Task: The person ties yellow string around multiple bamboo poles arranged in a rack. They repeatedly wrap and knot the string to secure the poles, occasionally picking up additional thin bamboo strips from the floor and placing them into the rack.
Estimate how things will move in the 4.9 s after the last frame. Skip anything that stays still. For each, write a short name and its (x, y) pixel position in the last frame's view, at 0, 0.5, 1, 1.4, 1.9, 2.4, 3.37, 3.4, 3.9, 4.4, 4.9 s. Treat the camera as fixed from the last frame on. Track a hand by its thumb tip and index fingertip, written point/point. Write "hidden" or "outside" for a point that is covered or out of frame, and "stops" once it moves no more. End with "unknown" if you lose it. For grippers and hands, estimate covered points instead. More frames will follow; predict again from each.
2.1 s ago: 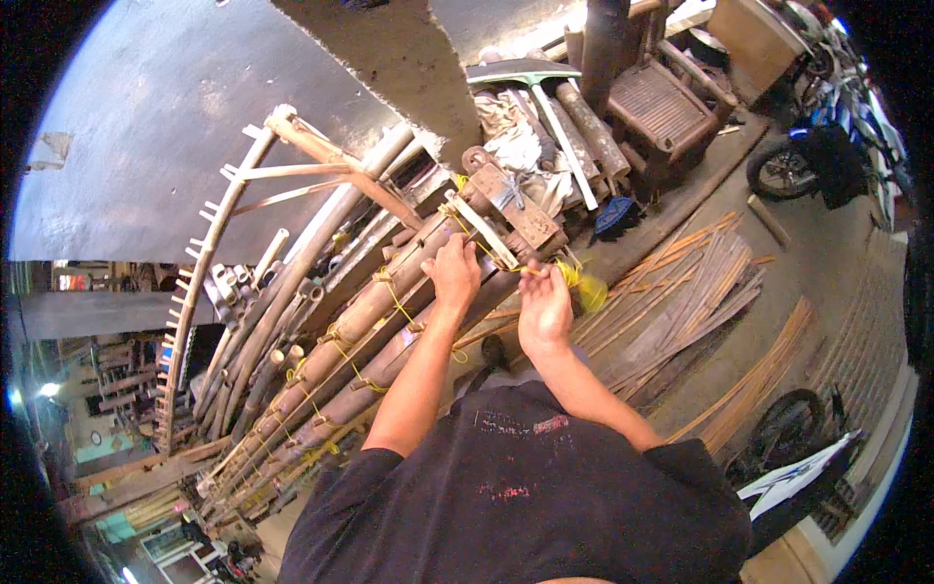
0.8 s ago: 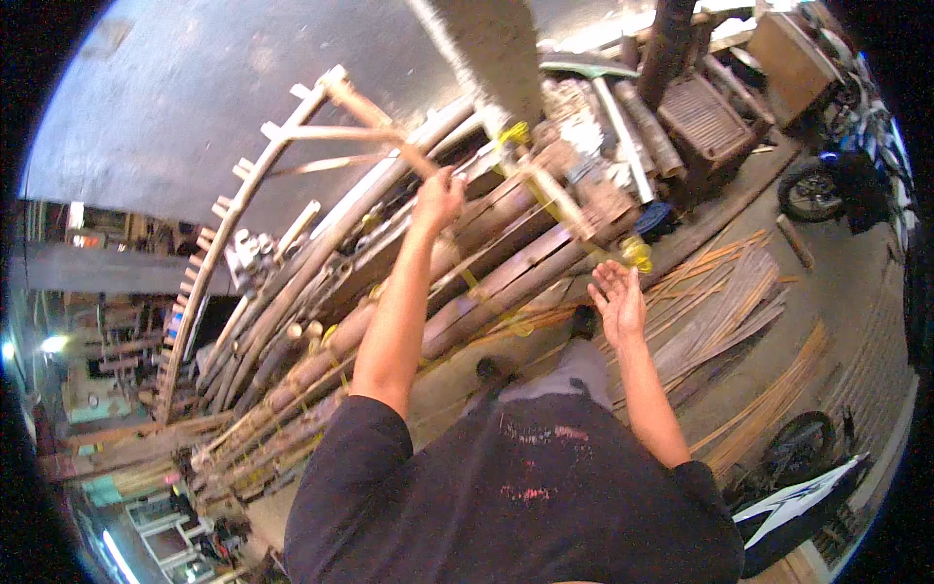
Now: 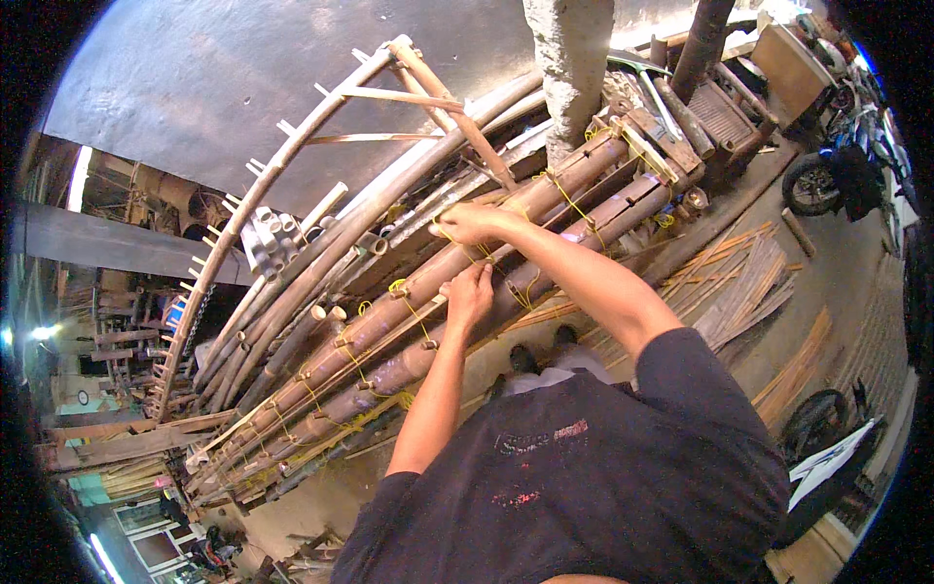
yellow string with bundled ends: (416, 317) (416, 317) (416, 317) (402, 317) (385, 339) (417, 321) (401, 327) stops
yellow string with bundled ends: (355, 361) (355, 361) (355, 361) (355, 361) (355, 361) (349, 373) (339, 397) (351, 391) (354, 372) (346, 368) (346, 368)
left hand: (485, 268)/(484, 270) (443, 195)/(448, 198) (220, 230)/(215, 229) (428, 324)/(417, 310) (416, 320)/(421, 316) (386, 251)/(387, 253) (357, 360)/(363, 355) (359, 360)/(364, 356) (338, 303)/(340, 300) (326, 389)/(326, 381) (328, 388)/(329, 376)
right hand: (434, 227)/(446, 224) (524, 311)/(530, 326) (634, 356)/(626, 350) (408, 335)/(403, 334) (381, 328)/(406, 343) (594, 338)/(577, 331) (327, 390)/(345, 394) (345, 412)/(366, 415) (367, 434)/(374, 426) (285, 421)/(281, 424) (281, 383)/(299, 372)

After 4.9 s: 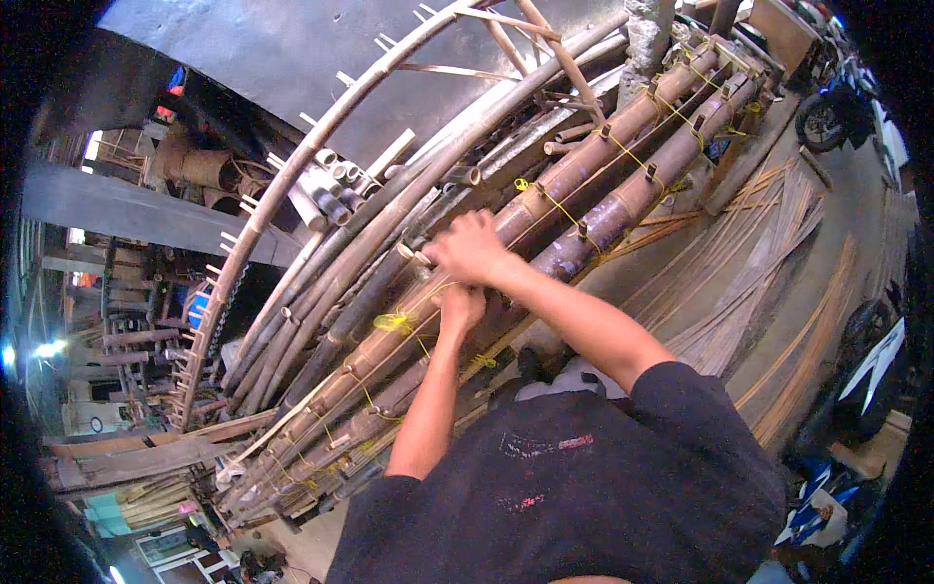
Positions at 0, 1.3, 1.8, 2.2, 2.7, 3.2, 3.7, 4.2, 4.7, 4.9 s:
yellow string with bundled ends: (420, 343) (398, 336) (417, 352) (416, 347) (417, 335) stops
left hand: (484, 277)/(480, 266) (429, 326)/(419, 313) (412, 326)/(416, 327) (387, 274)/(387, 270) (374, 372)/(367, 363) (365, 370)/(372, 369) (338, 330)/(338, 321) (338, 407)/(332, 395) (320, 407)/(325, 404) (303, 366)/(308, 369)
right hand: (433, 258)/(451, 250) (354, 346)/(358, 347) (436, 403)/(454, 402) (438, 410)/(437, 398) (315, 401)/(325, 402) (375, 433)/(391, 433) (395, 431)/(389, 435) (289, 420)/(300, 411) (338, 468)/(352, 465) (337, 465)/(348, 461)

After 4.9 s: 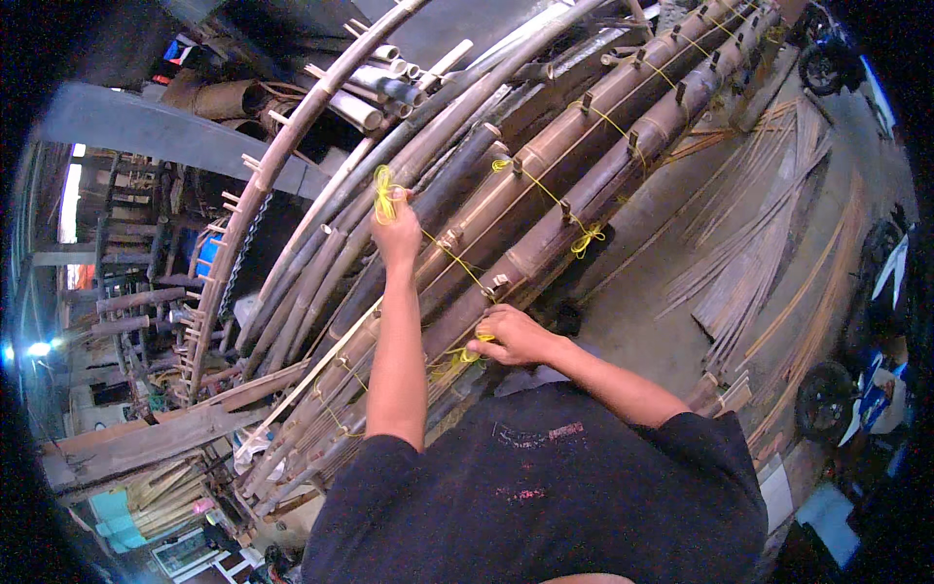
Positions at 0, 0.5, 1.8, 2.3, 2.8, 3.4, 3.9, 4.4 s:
yellow string with bundled ends: (352, 375) (352, 375) hidden (340, 376) (360, 397) (369, 373) stops
left hand: (410, 207)/(415, 215) (350, 220)/(355, 225) (372, 263)/(372, 265) (370, 374)/(362, 364) (358, 367)/(364, 364) (327, 323)/(330, 320) (344, 401)/(340, 392) (322, 400)/(329, 396)
right hand: (474, 345)/(484, 341) (535, 333)/(500, 348) (430, 403)/(440, 391) (326, 398)/(333, 397) (363, 444)/(383, 439) (409, 429)/(408, 419) (288, 416)/(299, 409) (352, 459)/(369, 457)

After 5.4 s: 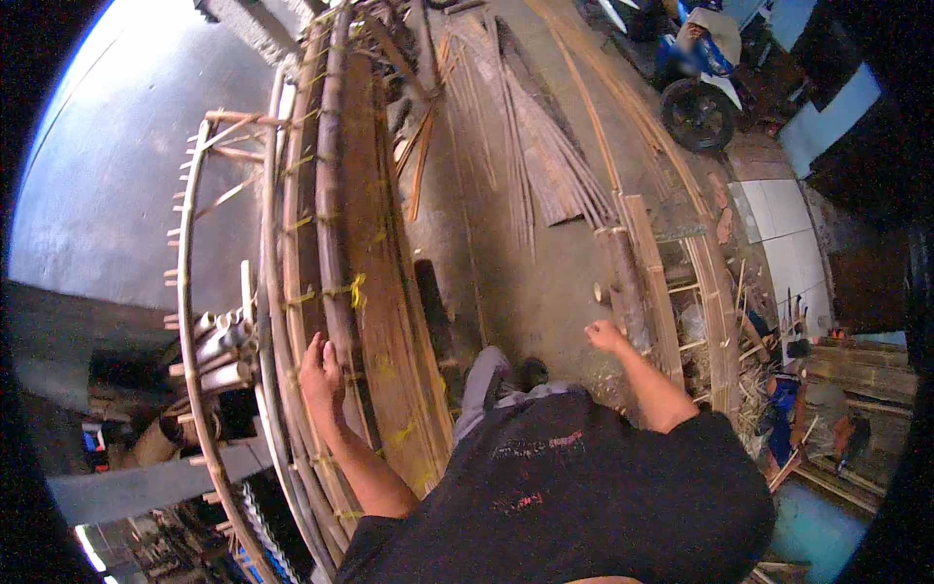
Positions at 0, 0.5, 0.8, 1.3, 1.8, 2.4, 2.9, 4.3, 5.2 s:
long thin bamboo strip: hidden hidden hidden (522, 168) (499, 109) (380, 30) (303, 124) (312, 67) (314, 64)
left hand: (328, 344)/(318, 335) (490, 225)/(484, 223) (497, 242)/(492, 247) (496, 250)/(495, 259) (473, 182)/(471, 188) (392, 123)/(395, 132) (300, 368)/(312, 388) (321, 57)/(316, 62) (325, 51)/(324, 56)
right hand: (585, 332)/(589, 333) (576, 291)/(583, 298) (534, 212)/(539, 215) (520, 210)/(527, 207) (493, 189)/(495, 190) (426, 95)/(407, 107) (295, 148)/(293, 153) (405, 53)/(407, 60) (356, 40)/(359, 47)

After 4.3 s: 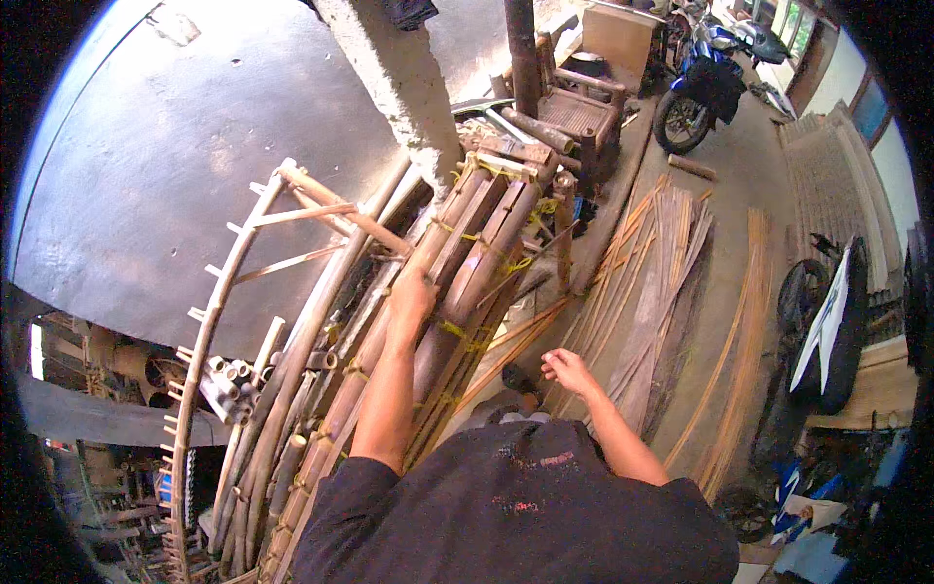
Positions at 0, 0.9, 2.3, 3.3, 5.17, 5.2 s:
long thin bamboo strip: (409, 289) (395, 340) (396, 347) (374, 402) stops
left hand: (431, 281)/(423, 276) (445, 272)/(440, 272) (450, 262)/(446, 262) (464, 248)/(457, 248) (471, 241)/(467, 245) (470, 241)/(466, 245)
right hand: (547, 359)/(543, 363) (502, 281)/(498, 296) (476, 215)/(473, 208) (489, 251)/(484, 267) (493, 254)/(491, 267) (493, 255)/(492, 268)

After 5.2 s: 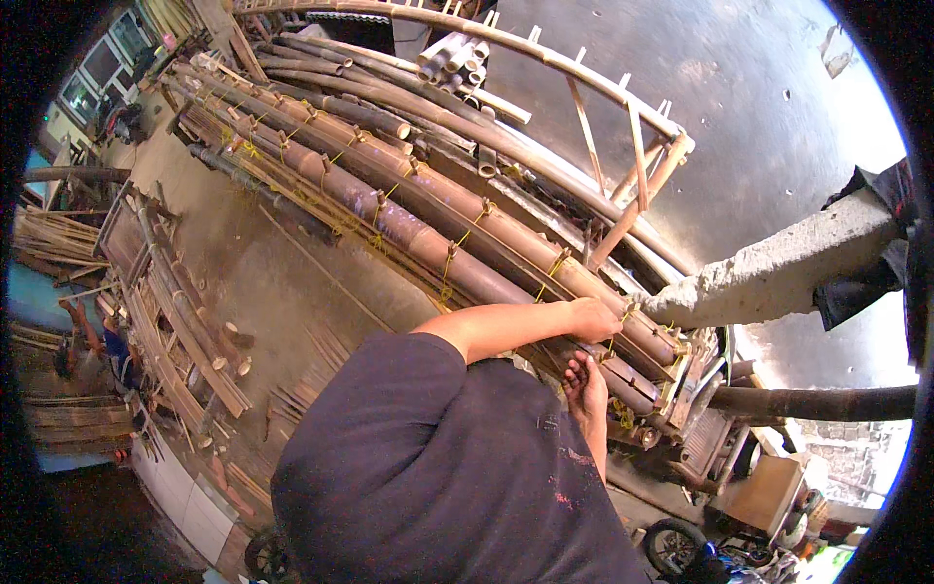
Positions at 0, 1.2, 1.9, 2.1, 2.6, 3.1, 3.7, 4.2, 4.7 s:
long thin bamboo strip: (455, 223) (399, 176) (414, 181) (412, 180) (485, 235) (515, 249) (522, 264) stops
yellow string with bundled ends: (611, 339) (550, 288) (550, 288) (550, 288) (550, 288) (602, 323) (597, 322) (591, 336) (588, 296)
left hand: (608, 334)/(604, 329) (392, 174)/(396, 163) (415, 183)/(419, 164) (419, 178)/(416, 163) (586, 316)/(599, 304) (593, 319)/(591, 313) (595, 325)/(599, 318) (595, 328)/(594, 319) (605, 319)/(599, 315)
right hand: (592, 358)/(579, 354) (563, 293)/(574, 287) (566, 293)/(578, 294) (570, 298)/(581, 296) (571, 353)/(561, 345) (595, 370)/(584, 356) (592, 370)/(581, 355) (621, 369)/(614, 363) (600, 303)/(593, 319)

